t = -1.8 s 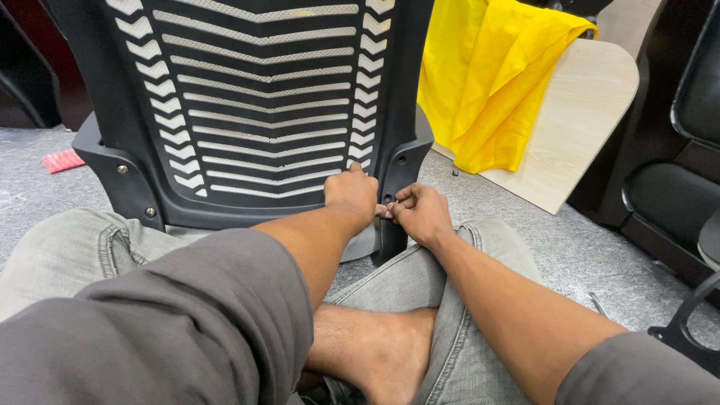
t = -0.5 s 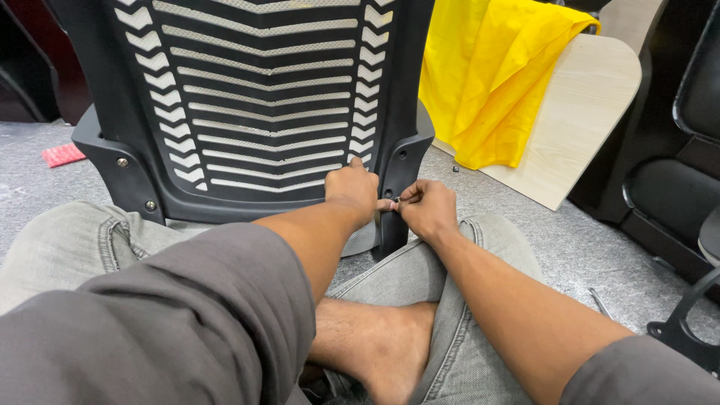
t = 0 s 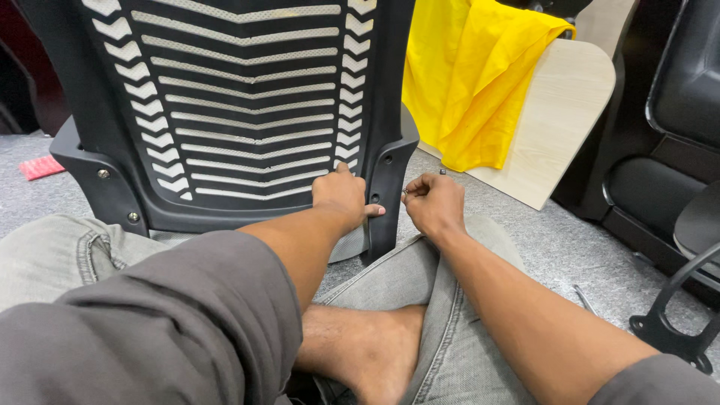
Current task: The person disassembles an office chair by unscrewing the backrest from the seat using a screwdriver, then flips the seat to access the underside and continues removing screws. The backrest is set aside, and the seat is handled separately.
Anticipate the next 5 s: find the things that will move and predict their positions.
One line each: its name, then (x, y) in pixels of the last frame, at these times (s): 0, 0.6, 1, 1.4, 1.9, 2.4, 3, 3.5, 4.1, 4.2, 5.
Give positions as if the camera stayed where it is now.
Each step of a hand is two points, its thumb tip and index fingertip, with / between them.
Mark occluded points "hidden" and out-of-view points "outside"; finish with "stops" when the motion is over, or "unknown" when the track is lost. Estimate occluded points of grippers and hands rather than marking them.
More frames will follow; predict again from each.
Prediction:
black slatted chair backrest: (252, 96) (249, 106) (255, 102) (255, 101) (255, 101) (251, 101) (254, 102) (260, 96) (259, 90) (257, 89) (265, 85)
small metal screw: (404, 196) (464, 206) (527, 232) (553, 301) (552, 317) hidden hidden hidden hidden hidden hidden
left hand: (385, 214)/(351, 196) (384, 224)/(348, 209) (384, 218)/(340, 200) (383, 217)/(339, 199) (383, 218)/(338, 200) (383, 223)/(341, 202) (380, 229)/(341, 197) (368, 230)/(339, 208) (246, 213)/(200, 235) (244, 214)/(203, 239) (246, 212)/(217, 228)
right hand: (410, 194)/(410, 191) (466, 211)/(471, 206) (523, 240)/(532, 236) (550, 308)/(562, 305) (550, 322)/(563, 316) (493, 221)/(495, 216) (388, 165)/(411, 129) (386, 126)/(403, 112) (384, 128)/(404, 124) (384, 135)/(405, 123) (386, 142)/(414, 115)

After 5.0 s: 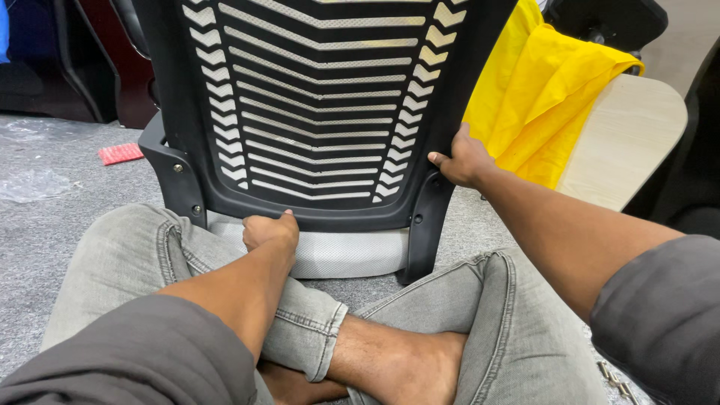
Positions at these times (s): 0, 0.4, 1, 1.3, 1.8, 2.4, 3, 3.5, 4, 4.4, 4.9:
black slatted chair backrest: (321, 96) (320, 95) (320, 89) (312, 78) (312, 60) (324, 52) (374, 79) (436, 78) (543, 82) (594, 95) (615, 119)
left hand: (291, 214)/(262, 227) (290, 219)/(249, 227) (297, 208)/(243, 210) (296, 201)/(242, 203) (281, 167)/(265, 162) (289, 147)/(290, 148) (327, 170)/(325, 164) (393, 161)/(391, 154) (477, 152)/(472, 145) (525, 145)/(524, 147) (532, 152)/(526, 162)
right hand: (431, 157)/(462, 132) (431, 155)/(465, 132) (431, 149)/(466, 127) (433, 127)/(466, 105) (441, 97)/(469, 79) (468, 68)/(482, 68) (498, 152)/(486, 149) (478, 165)/(470, 156) (567, 173)/(560, 163) (619, 172)/(614, 161) (615, 188)/(611, 184)

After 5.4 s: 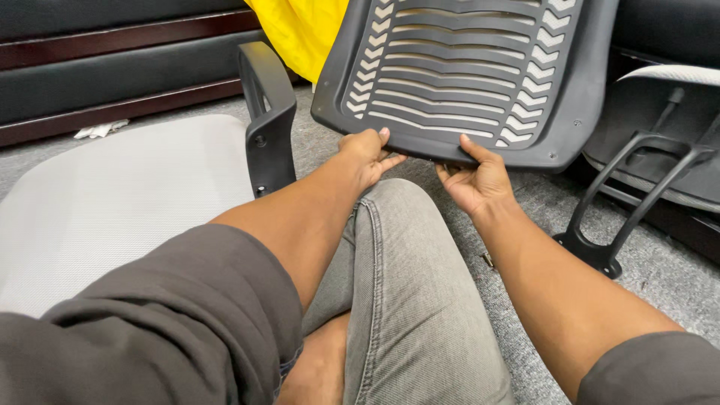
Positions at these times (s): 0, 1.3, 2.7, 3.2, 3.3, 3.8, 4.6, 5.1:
black slatted chair backrest: (456, 56) (441, 100) (454, 107) stops
grey chair seat with armrests: (124, 197) (124, 197) (124, 197) (136, 220) (135, 219) (133, 202) (116, 196) (103, 223)
left hand: (386, 132)/(387, 131) (381, 161)/(376, 162) (25, 212)/(31, 209) outside outside outside outside (12, 370)/(13, 375)
right hand: (463, 137)/(460, 133) (433, 177)/(421, 189) (197, 259)/(190, 221) (221, 288)/(181, 234) (224, 282)/(184, 233) (236, 248)/(198, 210) (215, 222)/(195, 205) (212, 222)/(197, 210)

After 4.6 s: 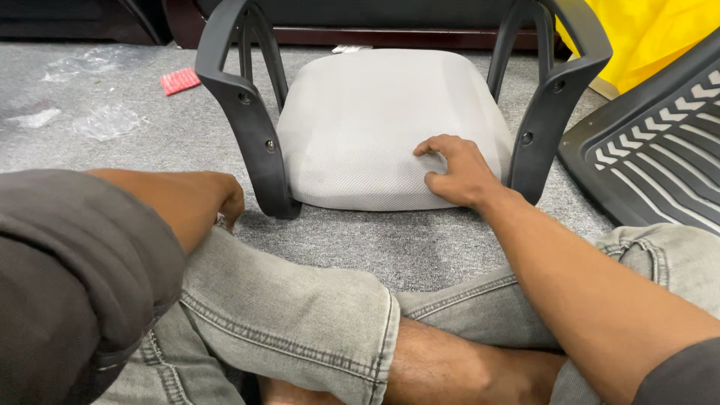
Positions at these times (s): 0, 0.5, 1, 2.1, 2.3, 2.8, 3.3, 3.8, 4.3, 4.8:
grey chair seat with armrests: (394, 124) (382, 145) stops
small metal screw: hidden hidden hidden (461, 199) (497, 197) outside outside outside outside hidden
left hand: (236, 225)/(233, 226) (244, 232)/(242, 235) (293, 241)/(297, 250) (461, 189)/(458, 195) (493, 188)/(487, 193) (610, 193)/(595, 198) outside outside outside (659, 210)/(652, 208)
right hand: (434, 177)/(420, 154) (431, 177)/(419, 159) (439, 192)/(426, 173) (456, 198)/(460, 198) (494, 196)/(499, 195) (683, 176)/(683, 182) outside outside outside outside

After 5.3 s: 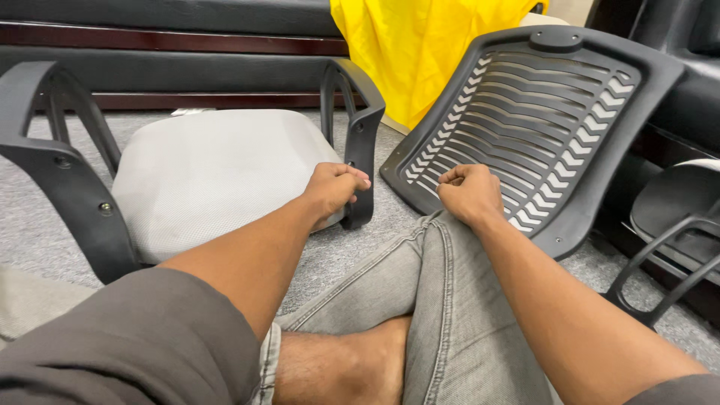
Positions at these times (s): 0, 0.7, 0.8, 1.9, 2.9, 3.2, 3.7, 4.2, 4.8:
left hand: (365, 185)/(367, 183) (248, 171)/(253, 174) (235, 170)/(239, 174) (94, 177)/(88, 186) (93, 179)/(97, 188) (137, 230)/(130, 239) (168, 280)/(158, 283) (192, 287)/(180, 290) (211, 282)/(196, 287)
right hand: (445, 190)/(443, 183) (342, 178)/(343, 172) (329, 179)/(330, 172) (158, 184)/(158, 183) (125, 206)/(126, 187) (154, 228)/(155, 220) (175, 244)/(172, 245) (178, 238)/(176, 240) (190, 235)/(187, 236)

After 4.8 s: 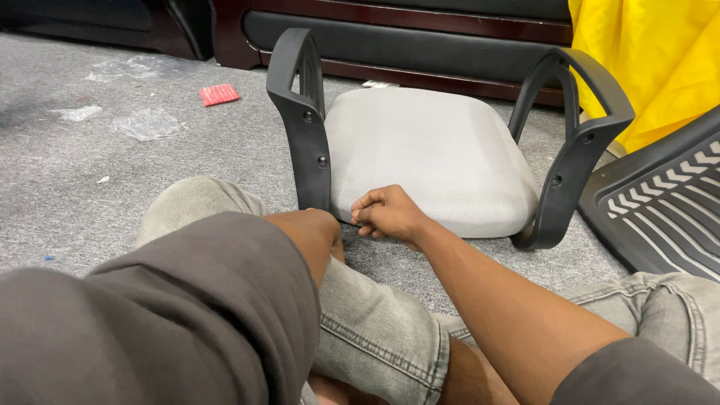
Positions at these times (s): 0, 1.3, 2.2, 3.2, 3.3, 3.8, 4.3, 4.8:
small metal screw: hidden (440, 214) (555, 209) outside outside outside hidden hidden
left hand: (358, 260)/(345, 260) (420, 214)/(412, 228) (490, 213)/(494, 222) (577, 232)/(578, 239) (572, 242)/(573, 249) (561, 261)/(563, 268) (548, 258)/(545, 270) (498, 236)/(485, 251)
right hand: (360, 214)/(355, 213) (439, 223)/(439, 211) (547, 215)/(550, 201) outside outside outside outside outside

